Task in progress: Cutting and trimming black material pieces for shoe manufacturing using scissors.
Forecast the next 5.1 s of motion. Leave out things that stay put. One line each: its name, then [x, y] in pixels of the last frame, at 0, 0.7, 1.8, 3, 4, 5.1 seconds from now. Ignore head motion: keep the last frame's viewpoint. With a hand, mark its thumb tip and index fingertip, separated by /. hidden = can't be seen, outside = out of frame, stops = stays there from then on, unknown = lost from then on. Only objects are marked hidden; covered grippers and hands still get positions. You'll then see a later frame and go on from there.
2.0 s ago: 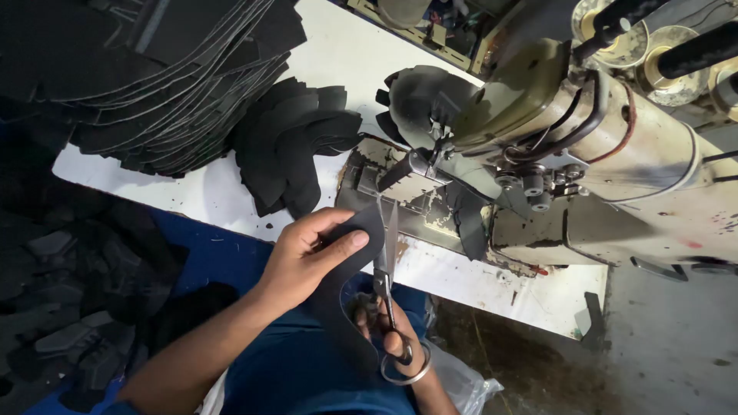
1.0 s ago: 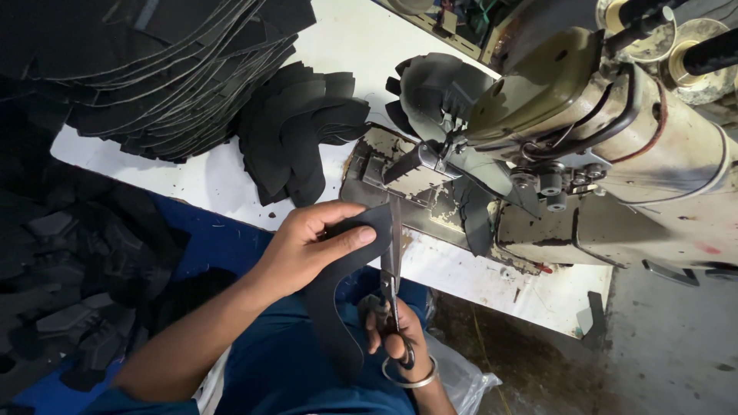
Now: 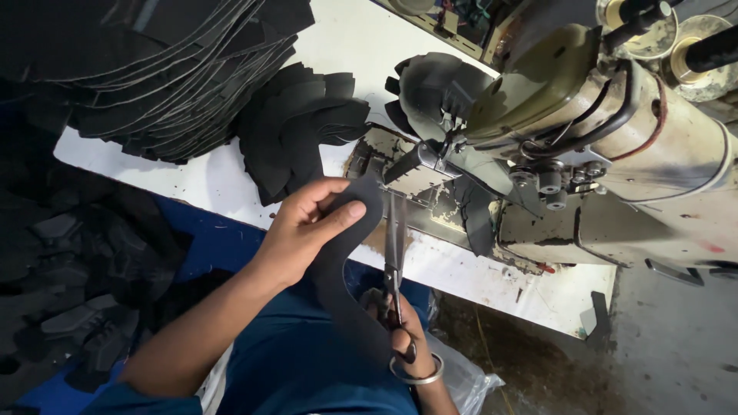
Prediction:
metal scissors: [393, 274] [375, 260] [397, 278] [389, 276] [403, 264] [397, 282]
curved black shoe piece: [330, 271] [320, 273] [343, 163] [343, 163] hidden hidden
curved black shoe piece: hidden hidden hidden [337, 284] [308, 206] [376, 193]
left hand: [358, 212]/[362, 194] [325, 211]/[319, 194] [305, 106]/[295, 89] [367, 234]/[369, 219] [331, 146]/[336, 134] [344, 90]/[345, 75]
right hand: [403, 342]/[372, 307] [364, 275]/[383, 280] [388, 299]/[399, 314] [390, 332]/[377, 305] [397, 298]/[391, 304] [389, 308]/[395, 318]

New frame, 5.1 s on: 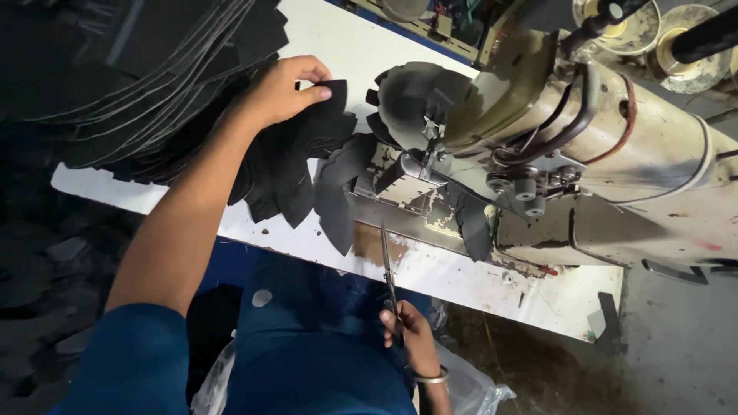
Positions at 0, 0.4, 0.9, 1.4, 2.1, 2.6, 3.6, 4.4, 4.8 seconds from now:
metal scissors: [391, 286] [393, 276] [378, 282] [383, 284] [420, 271] [395, 288] [355, 215] [386, 240] [366, 275]
curved black shoe piece: [294, 133] [285, 216] [301, 288] [301, 285] [302, 214] [314, 179] stops
curved black shoe piece: hidden hidden hidden hidden hidden [253, 127] [276, 140] [313, 201] [253, 188]
left hand: [326, 96]/[326, 82] [326, 172]/[326, 153] [344, 234]/[344, 218] [348, 231]/[352, 218] [360, 152]/[351, 128] [247, 151]/[211, 126] [267, 173]/[270, 167] [317, 255]/[324, 251] [315, 238]/[323, 234]
right hand: [384, 312]/[391, 322] [388, 319]/[389, 322] [385, 339]/[367, 316] [385, 343]/[371, 317] [414, 311]/[404, 309] [390, 321]/[391, 324] [327, 242]/[340, 241] [344, 271]/[359, 263] [371, 323]/[357, 308]

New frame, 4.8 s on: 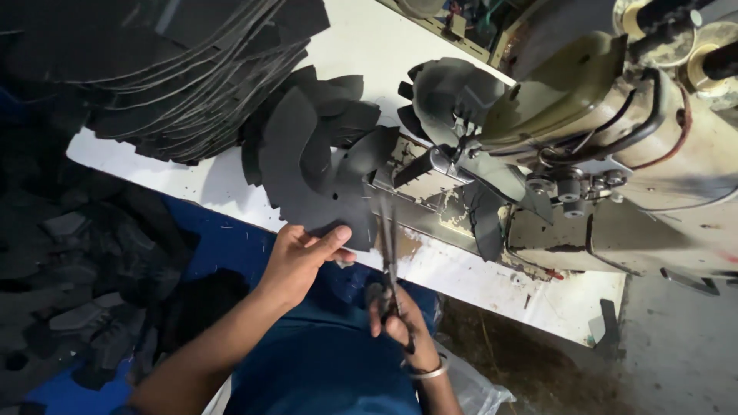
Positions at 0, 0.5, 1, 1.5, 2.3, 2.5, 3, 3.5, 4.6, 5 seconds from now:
metal scissors: [390, 272] [380, 279] [386, 276] [392, 275] [385, 282] [387, 277] [390, 287] [394, 287] [452, 306] [452, 339]
curved black shoe piece: [285, 179] [281, 174] [300, 161] [275, 118] hidden hidden hidden hidden hidden hidden
curved black shoe piece: hidden hidden hidden [310, 148] [306, 126] [333, 139] [328, 168] [327, 166] [323, 129] hidden
curved black shoe piece: hidden hidden hidden hidden hidden hidden hidden hidden [495, 227] [481, 235]
left hand: [343, 232]/[349, 229] [349, 225]/[354, 219] [340, 209]/[345, 204] [281, 163]/[260, 134] [316, 143]/[294, 125] [323, 167]/[310, 157] [364, 224]/[353, 201] [369, 224]/[357, 203] [448, 237]/[440, 208] [485, 193]/[483, 192]
right hand: [395, 320]/[377, 304] [386, 333]/[366, 315] [376, 320]/[378, 320] [385, 307]/[382, 314] [379, 305]/[382, 315] [380, 305]/[383, 316] [398, 334]/[371, 313] [402, 336]/[376, 319] [434, 326]/[423, 333] [436, 358]/[425, 363]

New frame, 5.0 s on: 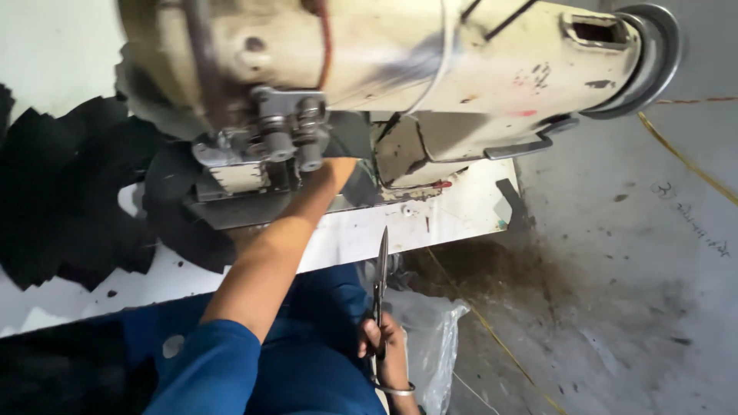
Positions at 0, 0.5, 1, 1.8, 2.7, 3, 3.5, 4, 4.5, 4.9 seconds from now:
metal scissors: [379, 294] [378, 286] [365, 283] [324, 295] [325, 286] [308, 291] [305, 288] [308, 291] [296, 296] [299, 299]
curved black shoe piece: [360, 182] [328, 193] [299, 192] [190, 284] [245, 359] [251, 350] [220, 350] [192, 355] [173, 365] [173, 369]
left hand: [344, 137]/[343, 137] [326, 148]/[319, 149] [313, 191]/[292, 164] [215, 288]/[211, 270] [230, 285]/[230, 256] [238, 283]/[242, 260] [222, 286]/[229, 257] [208, 283]/[224, 254] [201, 288]/[218, 251] [204, 288]/[224, 255]
right hand: [369, 321]/[365, 329] [370, 311]/[369, 322] [357, 312]/[356, 319] [330, 342]/[319, 327] [313, 310]/[308, 303] [291, 317]/[284, 310] [294, 341]/[289, 318] [306, 338]/[304, 330] [299, 351]/[305, 339] [300, 350]/[311, 346]

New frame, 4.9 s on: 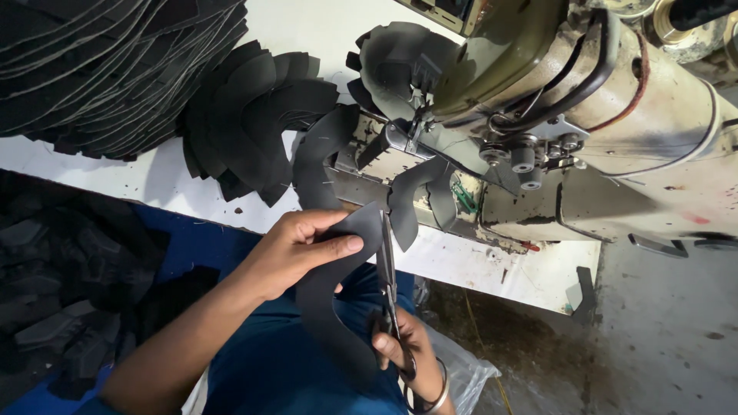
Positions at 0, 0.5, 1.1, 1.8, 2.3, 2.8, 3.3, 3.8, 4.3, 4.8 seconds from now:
metal scissors: [389, 290] [393, 298] [412, 292] [430, 318] [433, 298] [398, 295] [396, 298] [398, 298] [399, 302] [406, 308]
curved black shoe piece: [316, 300] [318, 310] [248, 185] hidden hidden hidden hidden hidden hidden hidden
curved black shoe piece: [405, 183] [405, 183] [405, 183] [404, 221] [379, 301] [388, 309] [379, 313] [374, 312] [372, 317] [356, 315]
left hand: [357, 245]/[374, 225] [362, 256]/[379, 238] [292, 125]/[291, 94] [436, 174]/[435, 173] [399, 247]/[409, 234] [395, 258]/[402, 249] [392, 263]/[401, 253] [389, 262]/[398, 252] [391, 266]/[393, 264] [390, 263]/[402, 255]
right hand: [377, 336]/[380, 336] [385, 343]/[377, 335] [403, 332]/[400, 341] [418, 346]/[412, 356] [423, 322]/[420, 335] [394, 337]/[385, 302] [382, 332]/[376, 301] [375, 343]/[375, 304] [382, 337]/[380, 299] [393, 350]/[387, 340]

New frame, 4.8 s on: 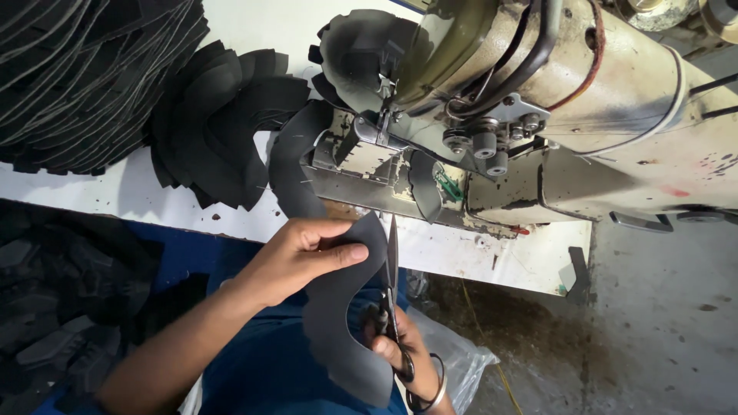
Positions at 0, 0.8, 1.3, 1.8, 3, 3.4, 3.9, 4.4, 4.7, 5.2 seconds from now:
metal scissors: [389, 300] [387, 305] [387, 296] [394, 288] [405, 281] [424, 299] [436, 303] [446, 302] [437, 299] [444, 287]
curved black shoe piece: [327, 311] [314, 318] [302, 316] [243, 244] hidden hidden hidden hidden hidden hidden
curved black shoe piece: [424, 181] [424, 181] [424, 181] [424, 181] [424, 181] [424, 181] [417, 205] [384, 193] [404, 200] [378, 236]
left hand: [362, 256]/[375, 246] [359, 263]/[376, 246] [355, 260]/[374, 247] [300, 191]/[318, 169] [236, 94]/[211, 58] [421, 204]/[415, 181] [421, 194]/[415, 160] [394, 179]/[388, 143] [399, 219]/[394, 198] [388, 305]/[395, 292]
right hand: [376, 343]/[373, 334] [380, 347]/[372, 338] [375, 343]/[377, 341] [391, 321]/[384, 325] [394, 320]/[390, 326] [412, 329]/[406, 339] [423, 333]/[421, 343] [430, 334]/[427, 342] [412, 326]/[419, 324] [393, 314]/[402, 300]

